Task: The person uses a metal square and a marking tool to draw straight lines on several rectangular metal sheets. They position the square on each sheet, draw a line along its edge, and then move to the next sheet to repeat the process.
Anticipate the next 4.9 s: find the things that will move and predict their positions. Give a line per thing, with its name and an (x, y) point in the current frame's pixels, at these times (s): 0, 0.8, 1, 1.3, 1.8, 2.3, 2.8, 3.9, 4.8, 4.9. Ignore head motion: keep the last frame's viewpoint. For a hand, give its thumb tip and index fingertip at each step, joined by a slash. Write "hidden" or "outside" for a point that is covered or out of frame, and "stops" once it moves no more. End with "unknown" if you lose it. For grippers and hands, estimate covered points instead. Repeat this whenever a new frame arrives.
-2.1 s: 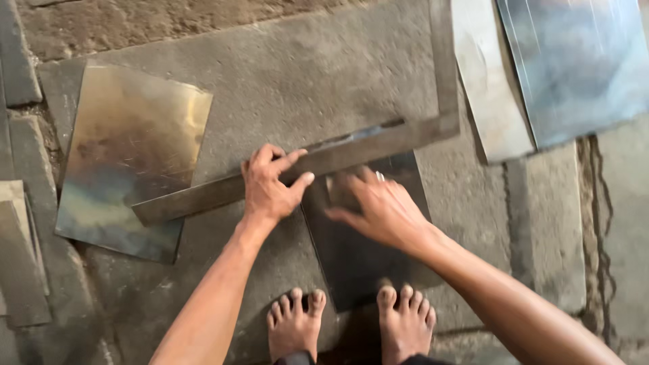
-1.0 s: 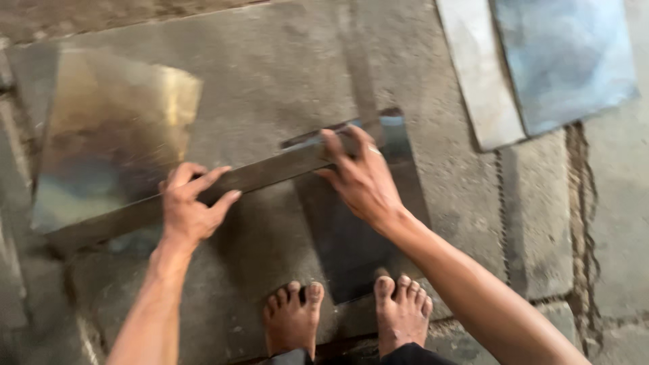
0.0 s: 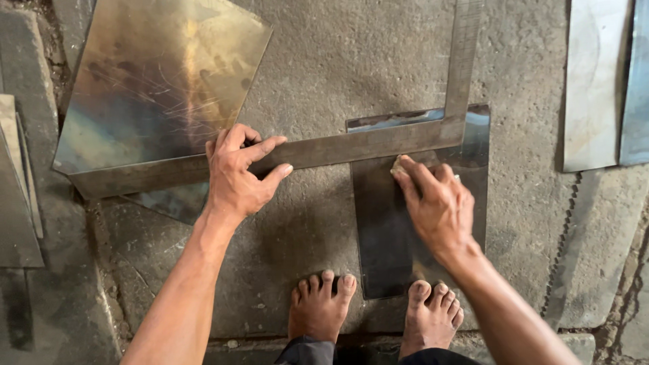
L-shaped metal square: (333, 150) (333, 149) (330, 149) (331, 148) (331, 143) (409, 154) (404, 186) (410, 188) stops
dark metal sheet with a blue edge: (414, 201) (414, 201) (414, 201) (414, 201) (423, 202) (411, 129) stops
small flat marking tool: (400, 165) (382, 164) (379, 165) (373, 167) (367, 180) (362, 192) (420, 261) (459, 206) (446, 209) (444, 207)
left hand: (288, 173)/(282, 143) (290, 172)/(284, 142) (290, 171)/(285, 140) (290, 172)/(284, 142) (287, 164)/(282, 133) (358, 178)/(349, 150) (366, 205)/(363, 177) (369, 206)/(375, 176) stops
right hand: (397, 173)/(405, 159) (384, 175)/(393, 163) (373, 215)/(381, 206) (372, 181)/(378, 163) (369, 275)/(375, 244) (371, 241)/(371, 179) (417, 271)/(417, 245) (458, 214)/(464, 198) (445, 216)/(451, 200) (444, 215)/(449, 201)

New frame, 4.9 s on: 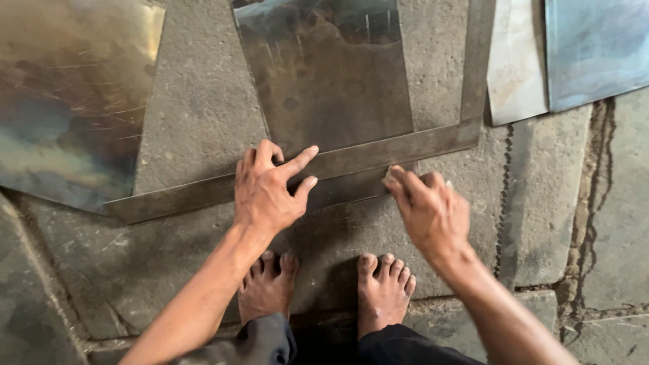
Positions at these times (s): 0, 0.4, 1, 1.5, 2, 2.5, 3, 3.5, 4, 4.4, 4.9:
L-shaped metal square: (353, 158) (351, 159) (268, 182) (281, 179) (288, 176) (288, 177) (290, 173) (293, 175) (293, 175) (292, 174) (292, 169)
small flat marking tool: (390, 176) (335, 189) (329, 152) (333, 151) (339, 194) (340, 191) (332, 195) (323, 194) (319, 194) (316, 195) (311, 192)
left hand: (312, 183)/(315, 152) (313, 180)/(312, 149) (229, 205)/(225, 176) (275, 191)/(290, 153) (282, 186)/(293, 151) (282, 189)/(295, 155) (283, 188)/(296, 152) stops
right hand: (390, 184)/(396, 170) (338, 221)/(356, 193) (321, 181)/(339, 146) (323, 180)/(344, 143) (341, 202)/(347, 182) (339, 202)/(344, 184) (324, 222)/(331, 204) (322, 203)/(325, 186) (320, 211)/(322, 195) (316, 205)/(320, 188) (293, 226)/(318, 199)

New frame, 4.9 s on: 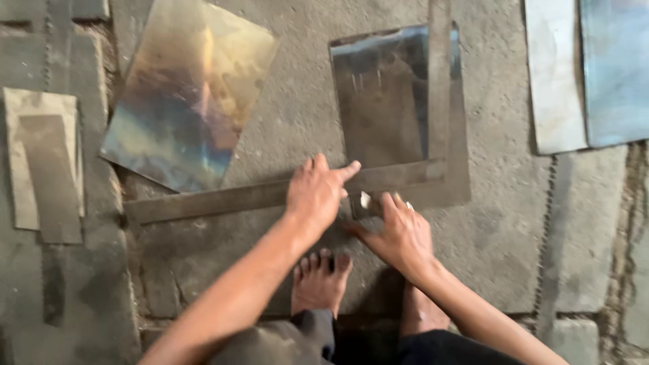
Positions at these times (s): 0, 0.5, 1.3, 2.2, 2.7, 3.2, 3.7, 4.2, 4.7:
L-shaped metal square: (350, 180) outside (379, 139) (379, 138) (378, 131) (387, 127) (384, 139) (378, 132) (382, 126)
dark metal sheet with a blue edge: (400, 122) (446, 101) (432, 96) stops
small flat marking tool: (366, 201) (449, 192) (478, 318) (472, 320) (445, 237) (418, 154) (441, 227) (463, 299) (470, 302)
left hand: (343, 195)/(357, 165) (378, 62)/(359, 49) (335, 48)/(351, 34) (319, 66)/(347, 50) (330, 53)/(359, 33) (347, 55)/(357, 17) (370, 102)/(337, 29) (322, 56)/(338, 38) (330, 37)/(362, 14)
right hand: (348, 230)/(371, 209) (419, 212)/(450, 199) (385, 267)/(415, 261) (448, 309)/(482, 296) (431, 285)/(454, 278) (439, 187)/(437, 167) (410, 152)/(389, 98) (461, 289)/(478, 276) (421, 256)/(440, 256)

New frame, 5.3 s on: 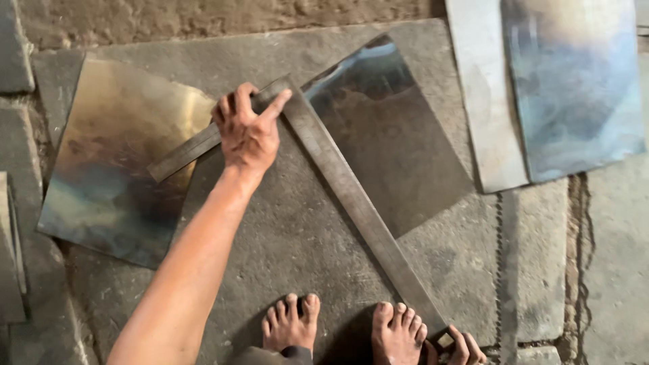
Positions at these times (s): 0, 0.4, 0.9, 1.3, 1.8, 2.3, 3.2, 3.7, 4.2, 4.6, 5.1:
L-shaped metal square: (335, 170) (335, 176) (338, 172) (338, 181) (335, 174) (347, 163) (342, 159) (341, 158) (344, 157) (348, 165) (346, 164)
small flat marking tool: (445, 340) (441, 337) (422, 250) (438, 272) (454, 294) (453, 326) (451, 328) (450, 330) (461, 267) (451, 254) (440, 238)
left hand: (271, 95)/(297, 75) (282, 97)/(303, 79) (323, 150)/(283, 75) (309, 143)/(280, 71) (309, 137)/(280, 89) (280, 95)/(291, 68) (275, 99)/(298, 75) (276, 97)/(299, 77) (330, 132)/(290, 75) (312, 126)/(284, 88) (314, 127)/(290, 83)
right hand: (385, 299)/(399, 294) (429, 335)/(455, 318) (414, 260)/(415, 231) (312, 140)/(303, 76) (460, 312)/(460, 287) (435, 314)/(466, 303) (396, 310)/(413, 283) (432, 325)/(461, 306) (451, 267)/(455, 245) (338, 112)/(311, 51) (449, 262)/(460, 220)

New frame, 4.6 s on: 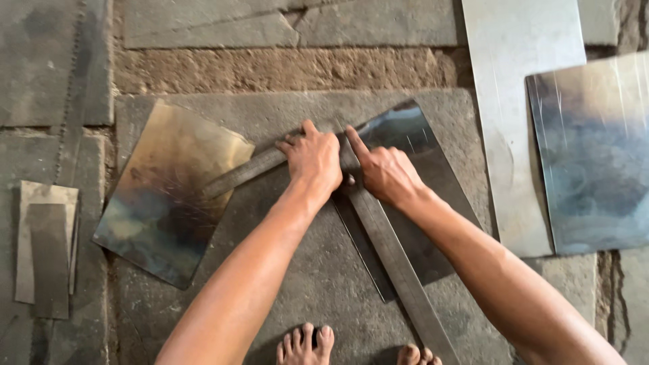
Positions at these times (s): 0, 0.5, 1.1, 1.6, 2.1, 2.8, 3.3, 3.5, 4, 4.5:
dark metal sheet with a blue edge: (406, 208) (406, 208) (360, 232) (352, 226) stops
small flat marking tool: (469, 318) (458, 299) (423, 215) outside outside outside (445, 283) (391, 203) (429, 311) outside
left hand: (340, 176)/(319, 140) (342, 176)/(324, 135) (319, 153)/(304, 117) (323, 142)/(349, 123) (320, 143)/(346, 132) (321, 141)/(346, 129) (326, 142)/(347, 125) (357, 185)/(340, 119) (358, 192)/(333, 127) (324, 139)/(337, 119)
right hand: (366, 165)/(345, 111) (466, 326)/(481, 283) (408, 235)/(433, 212) (390, 359)/(395, 334) (388, 360)/(401, 346) (384, 350)/(401, 334) (445, 300)/(440, 283) (391, 221)/(400, 179) (442, 336)/(420, 279) (389, 358)/(391, 338)

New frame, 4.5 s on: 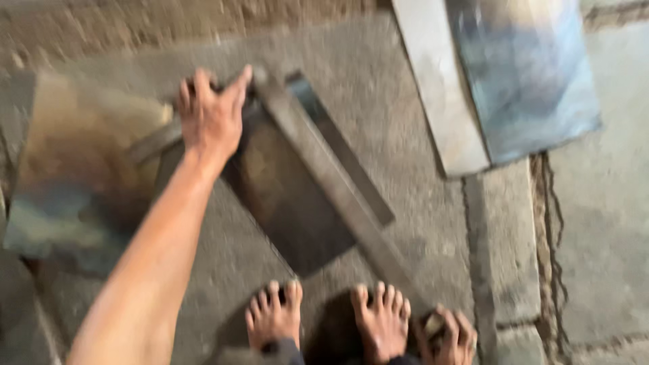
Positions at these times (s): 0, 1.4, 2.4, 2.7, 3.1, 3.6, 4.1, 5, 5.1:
L-shaped metal square: (314, 157) (324, 151) (329, 158) (331, 159) (362, 116) (303, 32) (327, 44) (321, 170) (325, 175)
dark metal sheet with a blue edge: (299, 174) (299, 174) (299, 174) (299, 174) (299, 174) (298, 184) (339, 154) (285, 145) (285, 145)
small flat marking tool: (432, 324) (434, 318) (409, 281) (403, 271) (429, 240) (367, 163) (356, 191) (412, 181) (428, 198)
left hand: (247, 86)/(257, 61) (260, 83)/(281, 62) (287, 117)/(266, 54) (310, 130)/(268, 58) (330, 24)/outside (284, 153)/(258, 143) (275, 167)/(245, 147) (311, 187)/(308, 161) (314, 188)/(309, 162)
right hand: (361, 300)/(361, 281) (418, 317)/(445, 300) (340, 130)/(311, 83) (434, 297)/(415, 248) (422, 240)/(421, 237) (360, 178)/(372, 168) (354, 197)/(349, 202) (388, 192)/(422, 167) (416, 198)/(432, 174)

